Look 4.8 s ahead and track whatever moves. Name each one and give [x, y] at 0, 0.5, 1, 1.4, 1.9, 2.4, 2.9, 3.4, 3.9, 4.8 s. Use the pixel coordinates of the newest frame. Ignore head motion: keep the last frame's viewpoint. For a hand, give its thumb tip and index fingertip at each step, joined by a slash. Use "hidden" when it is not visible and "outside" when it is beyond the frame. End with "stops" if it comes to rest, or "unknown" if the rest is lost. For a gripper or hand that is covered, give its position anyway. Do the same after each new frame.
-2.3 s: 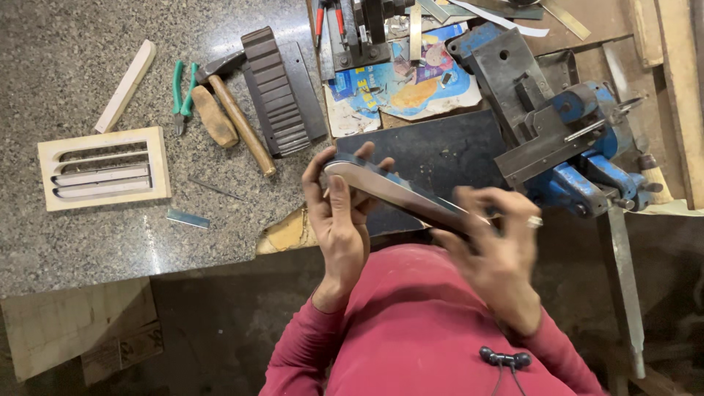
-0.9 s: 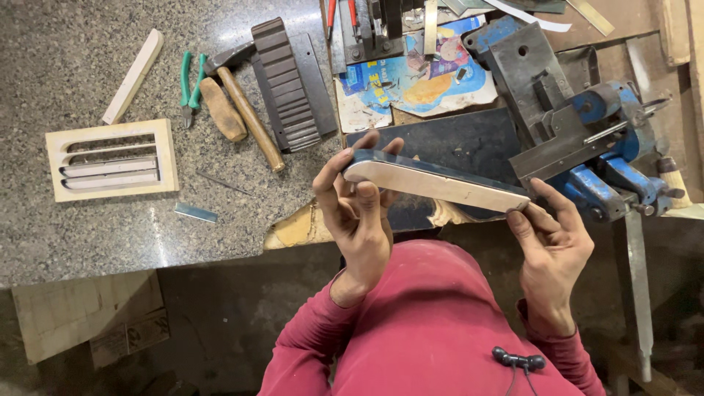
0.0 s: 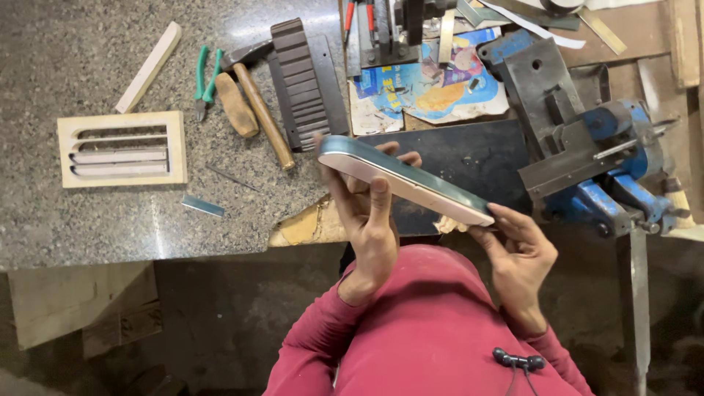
pale wooden template with rounded tip: [405, 189] [357, 180] [242, 211] [213, 220] [249, 177] [262, 152] [264, 141] [276, 138] [295, 139] [342, 196]
U-bent blue steel strip: [407, 173] [333, 168] [188, 200] [156, 206] [212, 157] [232, 131] [229, 132] [229, 141] [236, 108] [302, 174]
wooden-handled hammer: [261, 110] [261, 110] [261, 110] [241, 95] [328, 111] [334, 128] [331, 131] [420, 183] [434, 196] [434, 196]
left hand: [377, 180]/[322, 138] [282, 163]/[267, 127] [151, 171]/[160, 149] [128, 171]/[150, 150] [216, 117]/[235, 118] [245, 96]/[259, 100] [242, 95]/[255, 102] [241, 109]/[248, 100] [240, 127]/[210, 82] [244, 145]/[246, 111]
right hand: [476, 229]/[493, 205] [402, 210]/[422, 181] [256, 148]/[251, 129] [217, 110]/[221, 84] [269, 127]/[287, 86] [305, 141]/[294, 97] [298, 137]/[278, 97] [371, 178]/[391, 143] [319, 198]/[329, 163] [324, 236]/[343, 190]

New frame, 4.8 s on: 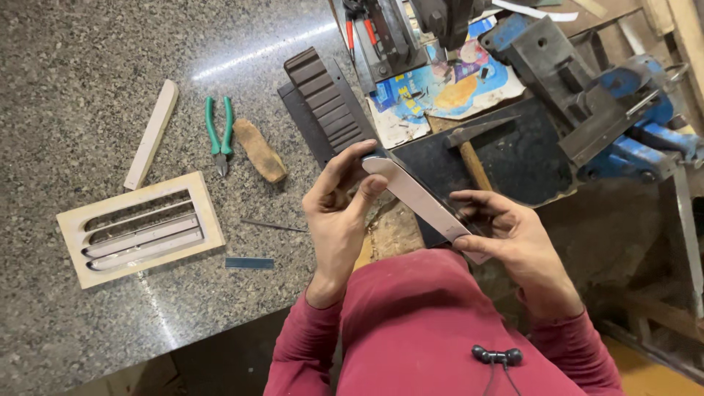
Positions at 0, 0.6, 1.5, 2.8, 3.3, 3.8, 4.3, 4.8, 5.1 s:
pale wooden template with rounded tip: [424, 205] [422, 200] [423, 207] [414, 216] stops
U-bent blue steel strip: [429, 191] [427, 185] [426, 186] [590, 78] [595, 21] [556, 35] stops
long steel lever of the blue bending machine: [690, 236] [690, 236] [690, 236] [690, 236] [619, 243] [629, 251] [616, 251] [605, 245] [605, 242]
left hand: [383, 178]/[369, 145] [379, 170]/[383, 152] [388, 197]/[398, 183] [576, 98]/[585, 89] [568, 69]/[592, 48] [536, 65]/[553, 57] [533, 71]/[554, 52] [532, 61]/[546, 58] [533, 60]/[544, 54]
right hand: [455, 244]/[451, 197] [456, 224]/[457, 205] [451, 196]/[451, 188] [665, 262]/[681, 255] [633, 286]/[643, 293] [657, 297]/[664, 300] [645, 290]/[651, 291] [632, 285]/[643, 285] [631, 282]/[642, 286]

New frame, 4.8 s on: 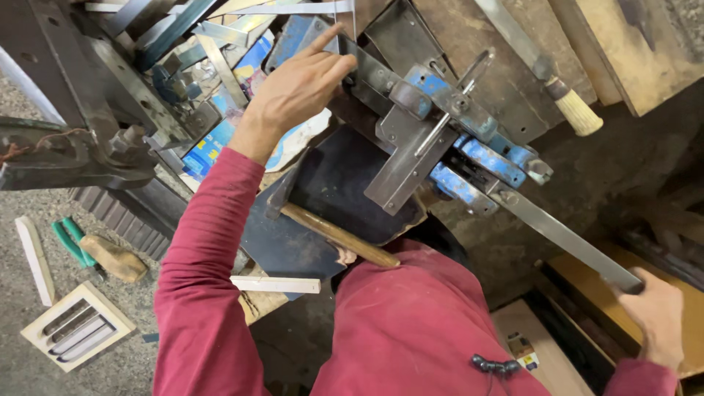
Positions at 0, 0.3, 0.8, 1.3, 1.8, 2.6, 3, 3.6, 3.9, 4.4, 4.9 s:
pale wooden template with rounded tip: [272, 284] [272, 284] [272, 284] [272, 284] [272, 284] [272, 284] [261, 285] [200, 373] [196, 386] outside outside
U-bent blue steel strip: [345, 24] [340, 25] [350, 27] [352, 31] [283, 152] [167, 377] outside outside outside outside outside
long steel lever of the blue bending machine: [567, 239] [564, 236] [568, 234] [565, 232] [582, 287] stops
left hand: [332, 76]/[345, 70] [330, 79]/[334, 72] [331, 76]/[337, 71] [324, 79]/[335, 72] [275, 181]/[242, 149] [106, 391]/[107, 379] outside outside outside outside outside
right hand: [608, 282]/[632, 277] [604, 281]/[627, 280] [604, 279]/[628, 279] [599, 277]/[620, 280] [600, 278]/[636, 263] [222, 360]/[184, 356] [277, 311]/[264, 294] outside outside outside outside

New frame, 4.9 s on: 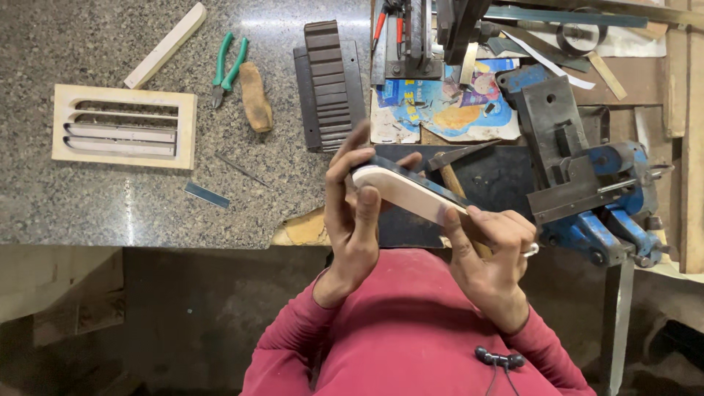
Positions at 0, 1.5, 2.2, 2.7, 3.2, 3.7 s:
pale wooden template with rounded tip: [416, 198] [429, 179] [437, 186] [447, 181] [444, 181] [440, 182]
U-bent blue steel strip: [418, 181] [435, 163] [441, 168] [451, 164] [356, 174] [420, 189]
left hand: [369, 190]/[370, 152] [346, 176]/[331, 144] [356, 178]/[339, 145] [348, 173]/[355, 139] [338, 168]/[342, 158] [377, 185]/[371, 176]
right hand: [452, 217]/[447, 208] [528, 212]/[532, 201] [533, 214]/[534, 216] [534, 202]/[538, 211] [520, 196]/[526, 193] [448, 208]/[473, 188]

